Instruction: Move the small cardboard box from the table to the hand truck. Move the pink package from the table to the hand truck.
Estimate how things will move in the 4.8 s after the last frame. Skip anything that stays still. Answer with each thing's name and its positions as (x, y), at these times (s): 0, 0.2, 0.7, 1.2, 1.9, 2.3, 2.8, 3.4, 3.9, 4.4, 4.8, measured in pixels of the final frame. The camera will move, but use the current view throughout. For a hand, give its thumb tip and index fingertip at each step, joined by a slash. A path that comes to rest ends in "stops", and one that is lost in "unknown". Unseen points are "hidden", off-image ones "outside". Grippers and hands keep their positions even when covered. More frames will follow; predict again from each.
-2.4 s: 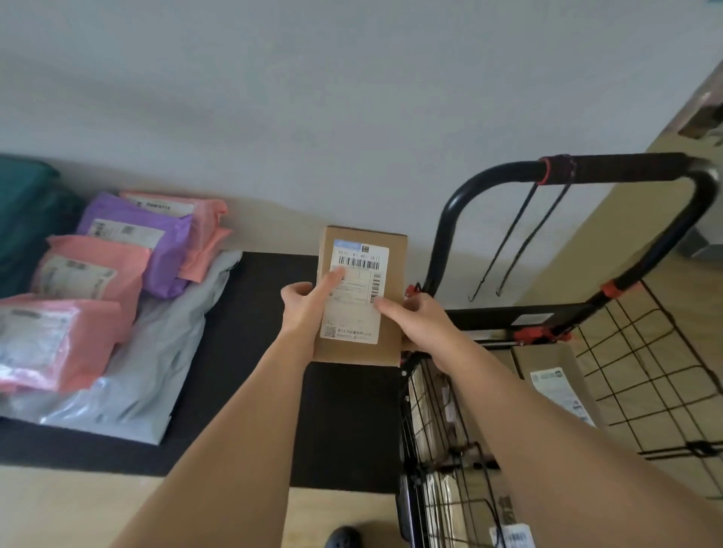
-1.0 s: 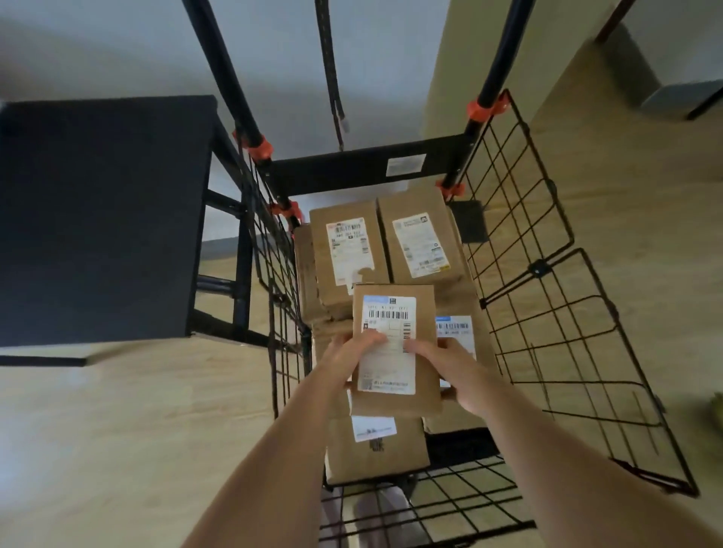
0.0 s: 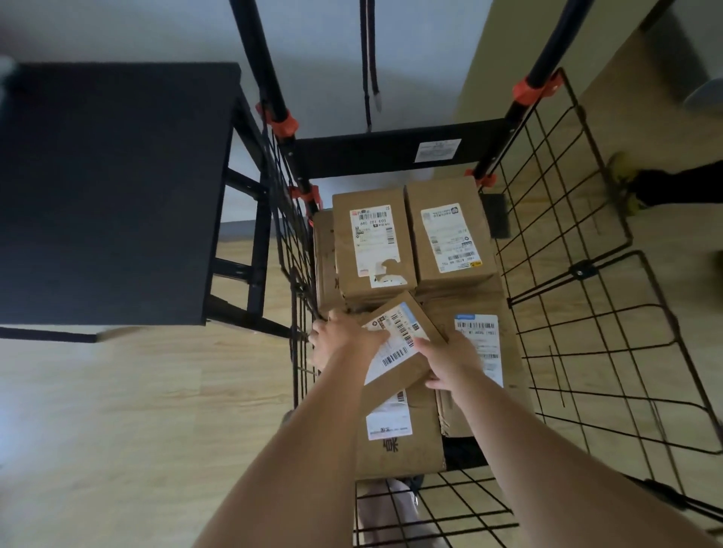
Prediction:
small cardboard box: (386, 350) (384, 350) (386, 327) (386, 329) stops
left hand: (386, 334)/(335, 315) (391, 334)/(348, 313) (385, 329)/(334, 291) (385, 330)/(327, 293) (320, 300)/(327, 289) (111, 279)/(130, 263) outside outside outside outside outside
right hand: (411, 341)/(432, 336) (418, 344)/(430, 345) (414, 333)/(433, 339) (416, 325)/(429, 338) (386, 278)/(394, 284) (196, 248)/(210, 260) outside outside outside outside outside

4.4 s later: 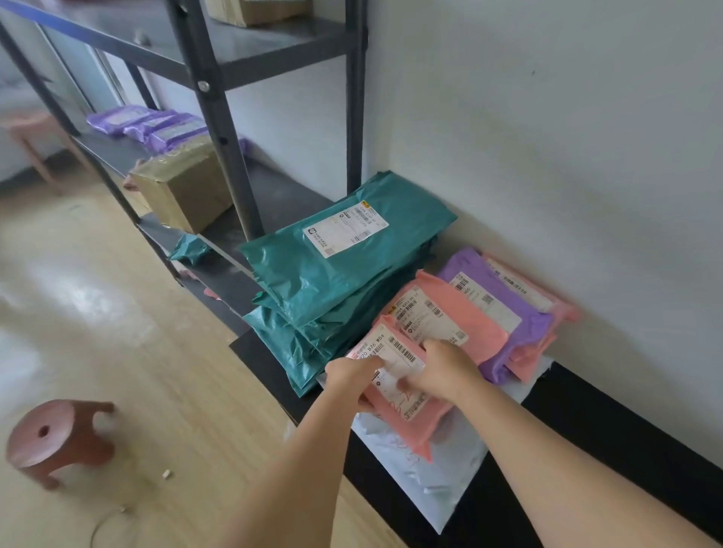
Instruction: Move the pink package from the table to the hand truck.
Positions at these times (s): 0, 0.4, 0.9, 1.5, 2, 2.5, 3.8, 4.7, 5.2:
small pink package: (400, 379) (400, 390) (420, 369) (504, 410) outside outside outside outside outside
left hand: (388, 367)/(363, 376) (360, 385)/(363, 381) (385, 374)/(391, 370) (509, 402)/(500, 387) outside outside outside outside outside
right hand: (392, 384)/(414, 362) (383, 386)/(411, 363) (413, 365)/(420, 356) (535, 393)/(524, 401) outside outside outside outside outside

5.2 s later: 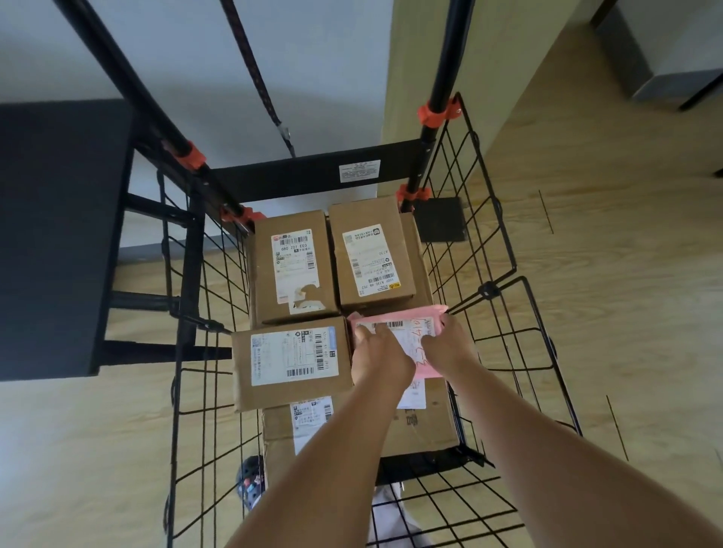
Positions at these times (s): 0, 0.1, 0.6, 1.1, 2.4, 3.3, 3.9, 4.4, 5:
left hand: (392, 360)/(378, 332) (389, 355)/(377, 328) (299, 363)/(302, 355) (58, 402)/(90, 370) outside outside outside outside outside
right hand: (430, 339)/(435, 318) (429, 337)/(436, 310) (358, 347)/(358, 354) (175, 357)/(172, 372) outside outside outside outside outside

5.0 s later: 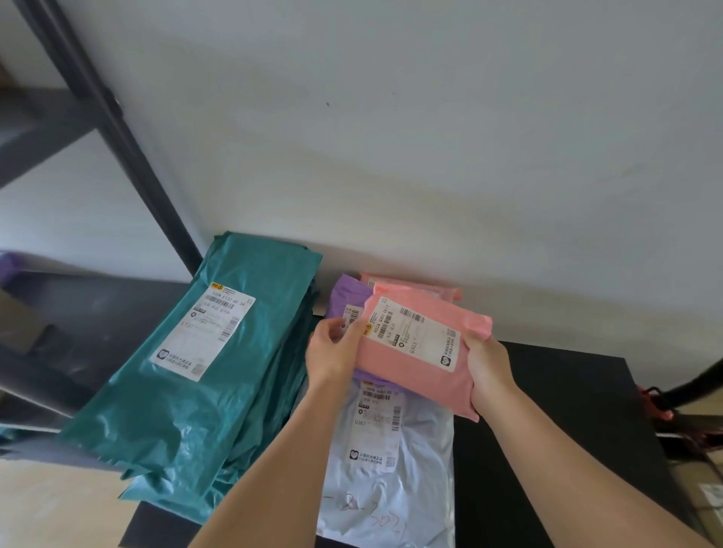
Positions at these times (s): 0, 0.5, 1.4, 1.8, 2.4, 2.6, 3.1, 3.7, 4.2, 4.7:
flat pink package: (420, 345) (463, 351) outside outside outside outside outside outside outside outside
left hand: (359, 315)/(346, 319) (431, 333)/(413, 329) outside outside outside outside outside outside outside outside
right hand: (465, 331)/(452, 341) (510, 343)/(500, 355) outside outside outside outside outside outside outside outside

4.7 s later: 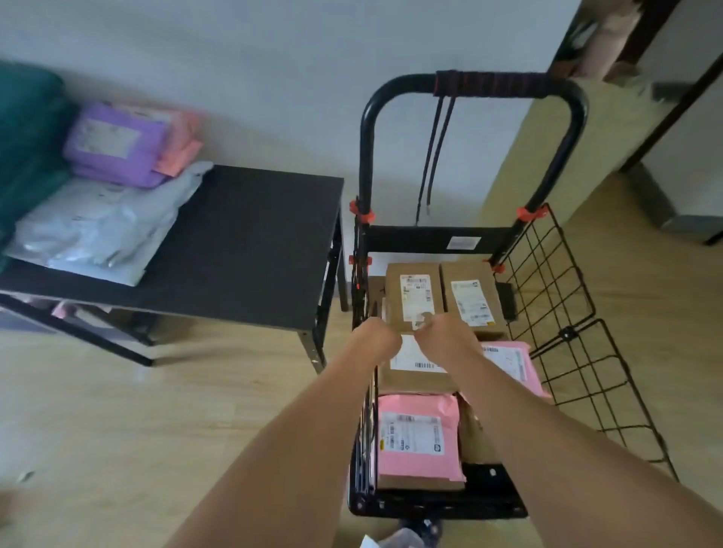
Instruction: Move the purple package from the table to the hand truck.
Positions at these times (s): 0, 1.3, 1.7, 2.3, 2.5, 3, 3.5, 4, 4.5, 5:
purple package: (116, 145) (116, 145) (116, 145) (119, 142) (123, 144) (124, 131) (162, 138) (164, 148) (158, 149) (133, 152)
left hand: (383, 343)/(382, 348) (38, 310)/(54, 304) (59, 211)/(73, 206) (85, 147)/(59, 139) (99, 146)/(78, 151) (94, 125)/(87, 139) (96, 130)/(111, 136) (110, 120)/(117, 141) (85, 120)/(87, 127) (99, 126)/(105, 140)
right hand: (426, 331)/(426, 339) (107, 282)/(114, 287) (121, 195)/(134, 194) (138, 139)/(168, 134) (136, 145)/(151, 142) (129, 126)/(147, 133) (190, 120)/(182, 128) (189, 135)/(182, 145) (188, 133)/(180, 146) (171, 143)/(163, 158)

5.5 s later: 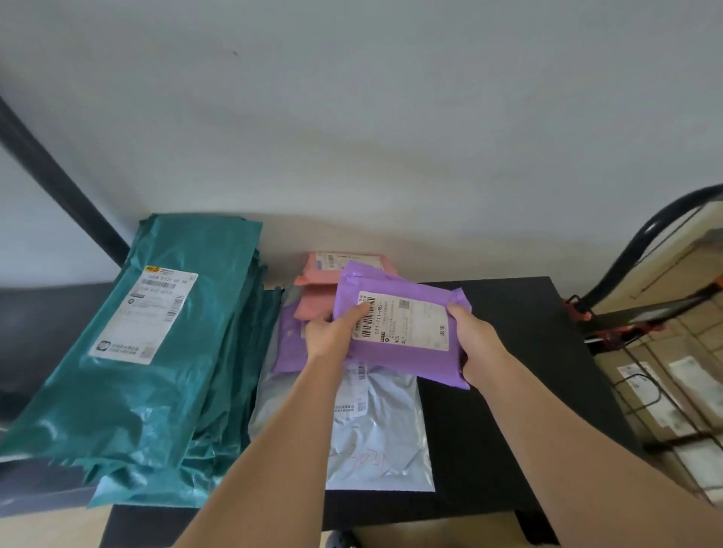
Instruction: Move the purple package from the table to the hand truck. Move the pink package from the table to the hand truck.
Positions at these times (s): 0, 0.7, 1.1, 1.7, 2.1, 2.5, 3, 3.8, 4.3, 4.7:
purple package: (402, 324) outside outside outside outside outside outside outside stops
left hand: (366, 307)/(354, 314) (684, 405)/(658, 402) outside outside outside outside outside outside outside outside/(712, 528)
right hand: (446, 305)/(438, 325) outside outside outside outside outside outside outside outside outside

